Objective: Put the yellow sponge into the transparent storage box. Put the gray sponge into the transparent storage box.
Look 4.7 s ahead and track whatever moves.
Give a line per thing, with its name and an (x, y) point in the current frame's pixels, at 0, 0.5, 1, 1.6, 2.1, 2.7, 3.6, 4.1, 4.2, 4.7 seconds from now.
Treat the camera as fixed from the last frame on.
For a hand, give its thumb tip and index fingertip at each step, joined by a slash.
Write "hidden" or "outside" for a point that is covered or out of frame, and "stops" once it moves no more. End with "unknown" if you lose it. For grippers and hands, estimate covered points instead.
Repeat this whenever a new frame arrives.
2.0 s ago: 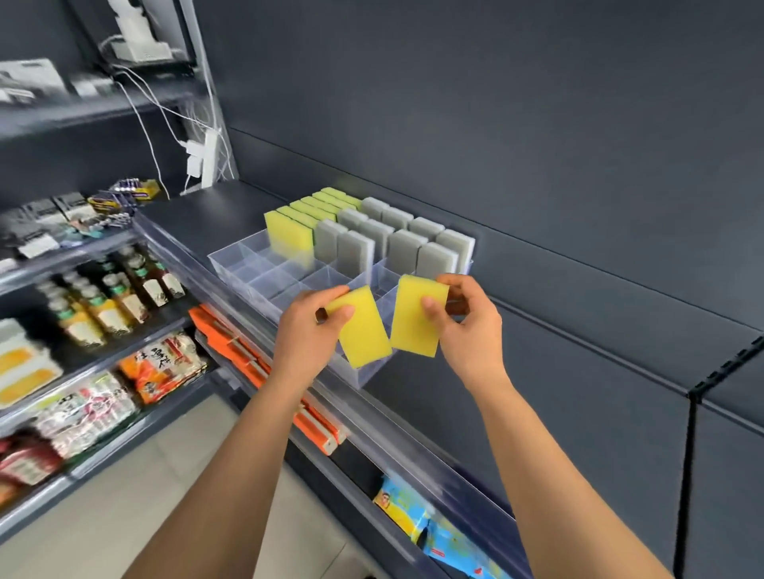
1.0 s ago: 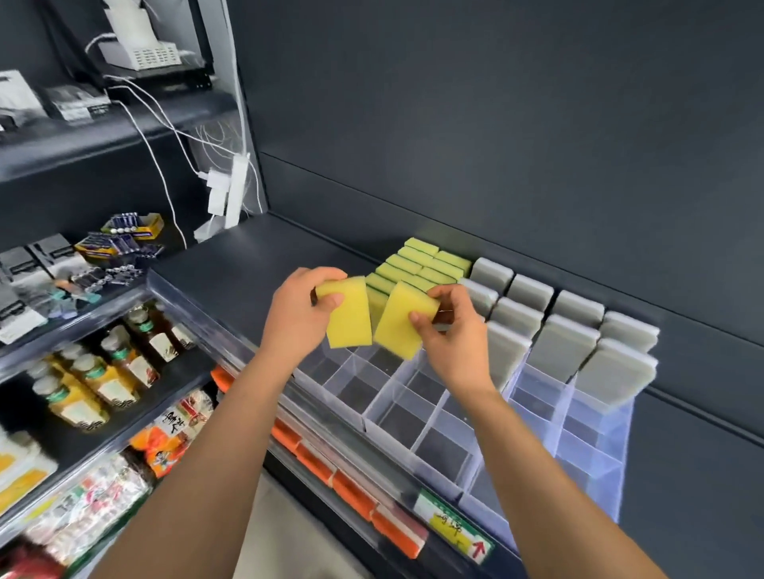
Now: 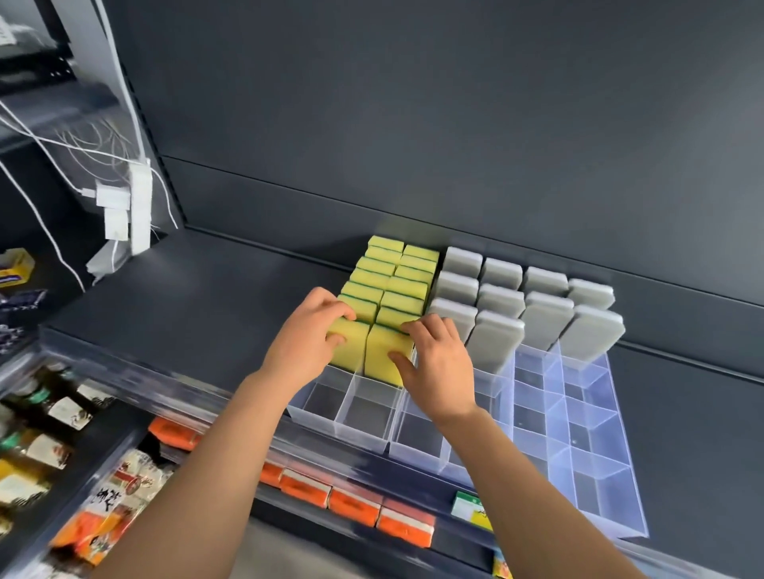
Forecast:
left hand: (338, 339)/(352, 321) (344, 342)/(360, 313) (513, 395)/(524, 368) outside outside outside outside outside outside outside
right hand: (395, 359)/(405, 335) (404, 360)/(414, 333) (604, 430)/(614, 397) outside outside outside outside outside outside outside

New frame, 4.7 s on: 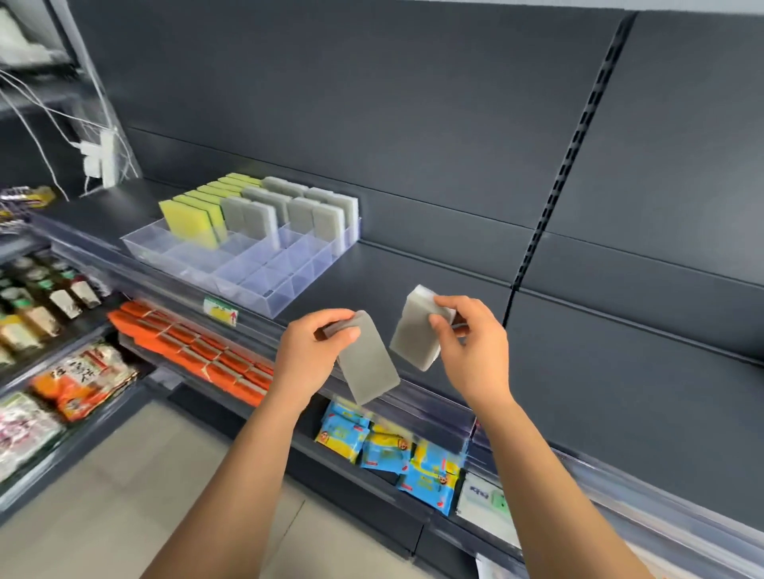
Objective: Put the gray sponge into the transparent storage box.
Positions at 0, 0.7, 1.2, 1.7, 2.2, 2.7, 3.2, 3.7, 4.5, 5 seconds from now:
gray sponge: (364, 357) (254, 268) (248, 215) (259, 199) (266, 204) (271, 210) (280, 216) (286, 231) stops
gray sponge: (420, 327) (297, 246) (297, 215) (305, 219) (308, 226) (311, 242) (313, 243) (309, 241) stops
left hand: (353, 331)/(356, 311) (250, 248)/(251, 232) (248, 201)/(250, 187) (265, 190)/(268, 176) (272, 192)/(278, 181) (277, 202)/(285, 193) (285, 209)/(292, 201) (284, 224)/(292, 218) (311, 258)/(325, 242) (424, 320)/(442, 308)
right hand: (435, 316)/(431, 302) (301, 236)/(305, 224) (302, 206)/(301, 194) (313, 209)/(310, 200) (319, 216)/(314, 207) (320, 233)/(315, 227) (316, 235)/(316, 227) (314, 234)/(311, 223) (354, 282)/(376, 265) (472, 376)/(500, 358)

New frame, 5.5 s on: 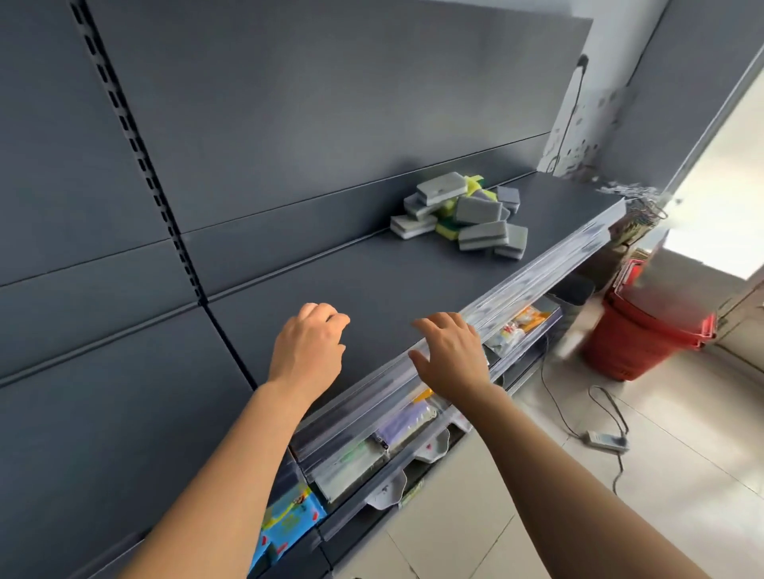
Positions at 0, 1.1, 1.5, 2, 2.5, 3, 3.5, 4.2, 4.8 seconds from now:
gray sponge: (442, 187) (447, 184) (444, 191) (432, 218) (407, 280) (305, 419) outside hidden hidden
gray sponge: (483, 236) (477, 229) (476, 233) (473, 230) (440, 256) (334, 359) outside outside outside
left hand: (341, 340)/(345, 315) (443, 196)/(432, 180) (448, 207)/(424, 189) (442, 226)/(419, 198) (406, 287)/(379, 250) (286, 418)/(257, 402) outside unknown
right hand: (407, 346)/(413, 316) (470, 237)/(473, 225) (468, 242)/(479, 230) (457, 225)/(459, 206) (421, 247)/(416, 229) (305, 348)/(292, 319) outside outside outside

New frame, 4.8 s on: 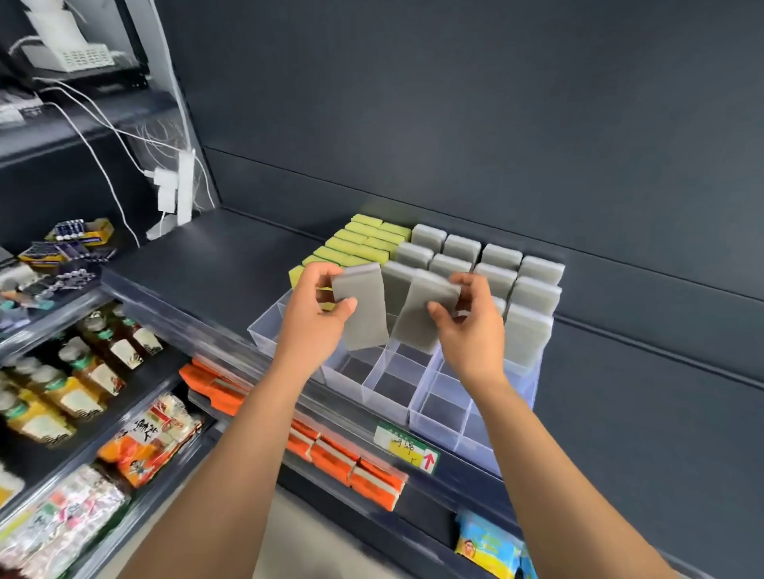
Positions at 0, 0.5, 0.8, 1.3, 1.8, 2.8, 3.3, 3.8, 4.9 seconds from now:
gray sponge: (361, 307) (368, 294) (379, 309) (382, 317) stops
gray sponge: (425, 312) (415, 330) stops
left hand: (353, 300)/(341, 275) (362, 291)/(361, 266) (371, 303)/(375, 282) (366, 305)/(373, 295) (382, 323)/(394, 296) outside outside outside outside
right hand: (433, 302)/(449, 280) (425, 329)/(436, 312) (426, 330)/(438, 308) (426, 335)/(430, 313) (451, 353)/(470, 326) outside outside outside outside

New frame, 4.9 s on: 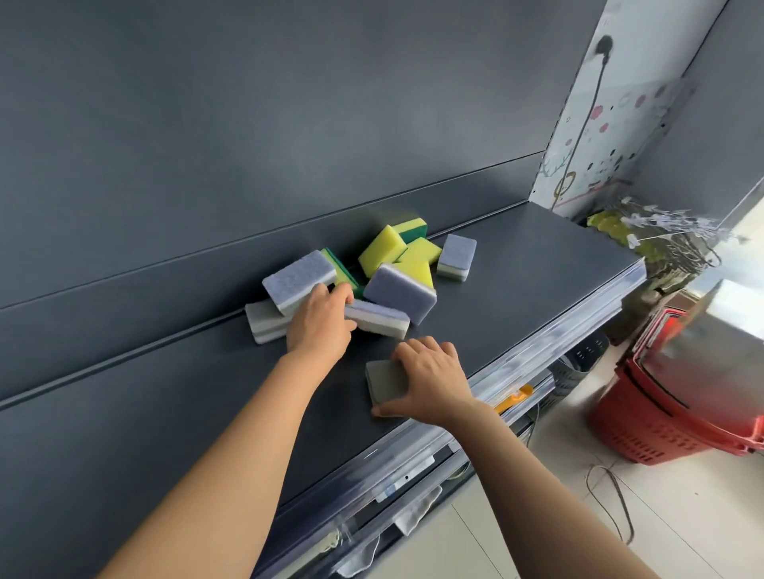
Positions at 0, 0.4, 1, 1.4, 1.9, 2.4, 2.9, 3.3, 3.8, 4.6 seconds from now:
gray sponge: (375, 318) (371, 330) (307, 332) (179, 382) outside hidden hidden hidden hidden hidden
gray sponge: (389, 383) (374, 373) (360, 352) (258, 367) outside hidden hidden hidden hidden hidden
left hand: (351, 314)/(346, 300) (350, 351)/(346, 307) (296, 359)/(282, 340) (168, 423)/(151, 394) outside unknown
right hand: (371, 410)/(397, 368) (352, 403)/(367, 352) (355, 327)/(356, 326) (254, 335)/(249, 304) outside unknown

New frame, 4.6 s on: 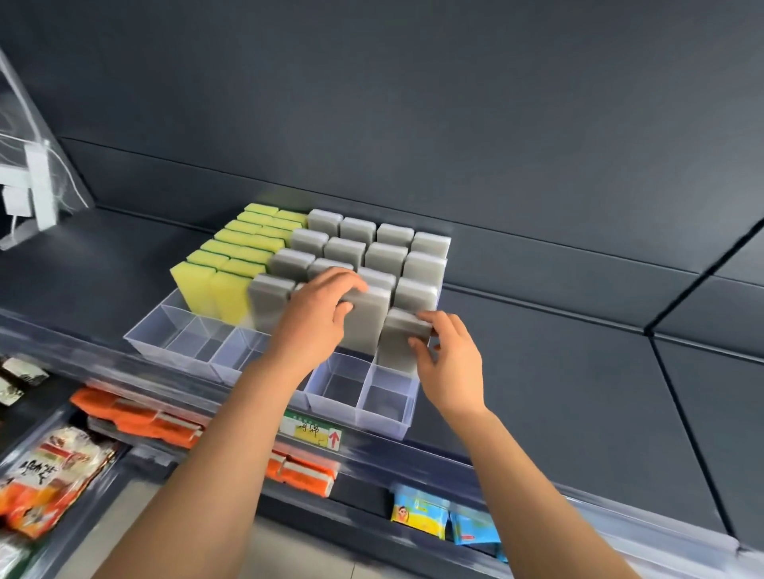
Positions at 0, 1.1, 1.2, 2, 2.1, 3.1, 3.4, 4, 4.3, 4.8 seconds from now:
gray sponge: (363, 319) (343, 324) (341, 324) hidden hidden hidden hidden hidden hidden hidden
left hand: (340, 303)/(362, 288) (384, 340)/(397, 317) (403, 350)/(421, 326) outside outside outside outside outside outside outside
right hand: (413, 337)/(416, 316) (451, 369)/(469, 336) (474, 381)/(493, 349) outside outside outside outside outside outside outside

